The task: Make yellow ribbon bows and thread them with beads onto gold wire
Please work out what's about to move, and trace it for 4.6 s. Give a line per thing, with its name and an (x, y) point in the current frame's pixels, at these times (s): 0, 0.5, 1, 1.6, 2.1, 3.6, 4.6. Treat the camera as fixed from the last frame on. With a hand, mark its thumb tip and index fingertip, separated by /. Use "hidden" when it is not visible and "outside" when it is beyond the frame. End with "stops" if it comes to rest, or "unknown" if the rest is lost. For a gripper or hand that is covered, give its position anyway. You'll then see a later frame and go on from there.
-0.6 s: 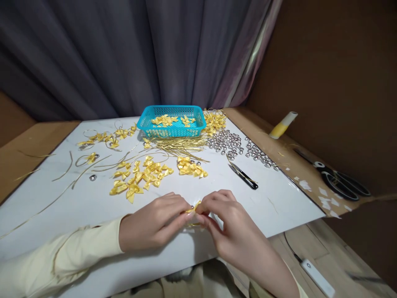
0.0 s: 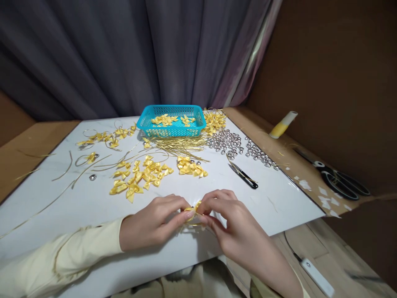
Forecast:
yellow ribbon bow with bead on gold wire: (194, 210) (193, 209) (193, 209) (193, 214) (193, 212) (171, 195) (174, 199)
left hand: (189, 212)/(190, 221) (192, 213)/(189, 220) (193, 215)/(190, 220) (188, 210)/(186, 223) (194, 219)/(191, 225) (174, 199)/(171, 201) (173, 194)/(174, 204)
right hand: (207, 215)/(198, 222) (206, 212)/(197, 221) (206, 213)/(198, 222) (206, 215)/(201, 225) (208, 218)/(202, 228) (185, 196)/(177, 199) (187, 197)/(179, 201)

